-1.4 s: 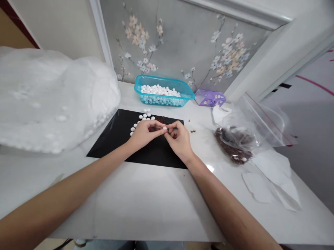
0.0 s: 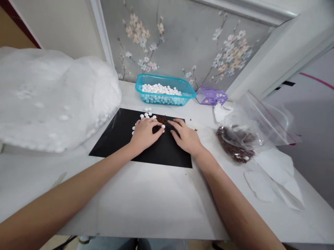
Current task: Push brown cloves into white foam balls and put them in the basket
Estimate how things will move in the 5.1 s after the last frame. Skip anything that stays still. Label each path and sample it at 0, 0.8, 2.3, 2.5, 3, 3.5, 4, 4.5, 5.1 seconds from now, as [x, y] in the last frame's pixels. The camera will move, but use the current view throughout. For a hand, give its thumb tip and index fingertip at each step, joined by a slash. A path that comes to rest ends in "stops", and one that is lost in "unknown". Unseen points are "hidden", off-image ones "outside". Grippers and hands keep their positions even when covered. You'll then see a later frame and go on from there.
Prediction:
left hand: [164, 128]/[163, 127] [144, 133]/[141, 130] [159, 131]/[159, 126] [161, 130]/[162, 127] [162, 130]/[164, 131] [161, 130]/[163, 132] stops
right hand: [174, 130]/[169, 121] [174, 130]/[169, 123] [167, 124]/[167, 125] [166, 125]/[165, 126] [166, 127]/[164, 129] [165, 128]/[164, 130] [164, 129]/[164, 131] [160, 134]/[162, 128] [161, 134]/[162, 129]

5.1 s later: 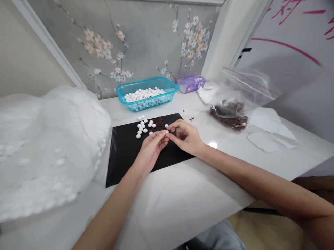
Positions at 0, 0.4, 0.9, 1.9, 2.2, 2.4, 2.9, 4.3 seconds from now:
white foam ball: [166, 131] [166, 131] [167, 131] [170, 135] [167, 141] [169, 145] stops
white foam ball: [121, 143] [121, 143] [121, 143] [121, 143] [121, 143] [127, 147] [141, 157] [165, 144]
left hand: [166, 132]/[167, 133] [166, 131]/[168, 134] [166, 131]/[168, 132] [171, 134]/[170, 138] [169, 143]/[168, 141] [161, 142]/[158, 135] [142, 158]/[139, 154] [165, 145]/[162, 147]
right hand: [168, 135]/[168, 131] [168, 135]/[167, 132] [168, 136]/[168, 131] [173, 130]/[171, 131] [174, 123]/[174, 128] [172, 125]/[171, 128] [162, 123]/[160, 123] [166, 139]/[166, 140]

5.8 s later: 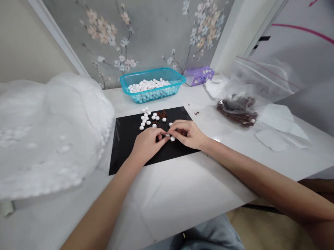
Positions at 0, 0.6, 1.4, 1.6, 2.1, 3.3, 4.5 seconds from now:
left hand: [170, 137]/[166, 139] [169, 137]/[166, 139] [168, 139]/[165, 139] [166, 137]/[164, 135] [150, 136]/[151, 132] [155, 131]/[156, 128] [165, 137]/[164, 136]
right hand: [171, 132]/[170, 137] [171, 134]/[170, 139] [170, 128]/[166, 124] [168, 128]/[161, 124] [165, 130]/[161, 130] [165, 131]/[162, 130] [167, 132]/[165, 126]

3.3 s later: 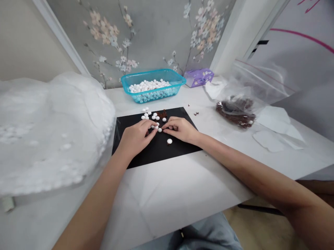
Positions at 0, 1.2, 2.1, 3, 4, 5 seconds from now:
white foam ball: [160, 130] [164, 134] [164, 134] [165, 134] [170, 133] [170, 133]
white foam ball: hidden hidden hidden hidden [153, 128] [163, 134]
left hand: [156, 130]/[156, 127] [165, 137]/[164, 135] [166, 136]/[164, 135] [166, 136]/[165, 135] [153, 129]/[153, 125] [163, 136]/[162, 134]
right hand: [165, 131]/[162, 130] [167, 131]/[165, 126] [165, 132]/[168, 128] [163, 133]/[169, 131] [164, 126]/[162, 124] [167, 123]/[169, 125]

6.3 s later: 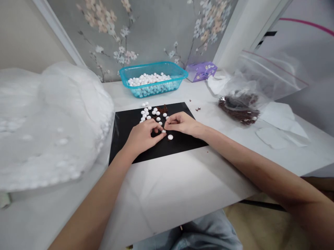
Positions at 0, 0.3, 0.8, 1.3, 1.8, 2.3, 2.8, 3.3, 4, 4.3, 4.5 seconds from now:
white foam ball: hidden hidden hidden hidden hidden hidden hidden [142, 122] [159, 127] stops
left hand: [164, 134]/[162, 133] [164, 134]/[162, 132] [164, 134]/[162, 133] [164, 134]/[161, 132] [151, 127]/[155, 123] [152, 127]/[154, 127] [141, 121]/[145, 119] [144, 123]/[143, 122] [158, 130]/[159, 120] stops
right hand: [164, 128]/[165, 130] [164, 128]/[165, 130] [163, 129]/[164, 129] [163, 129]/[166, 129] [164, 125]/[161, 126] [160, 125]/[156, 123] [157, 125]/[156, 124] [157, 121]/[158, 122] [159, 124]/[161, 125] stops

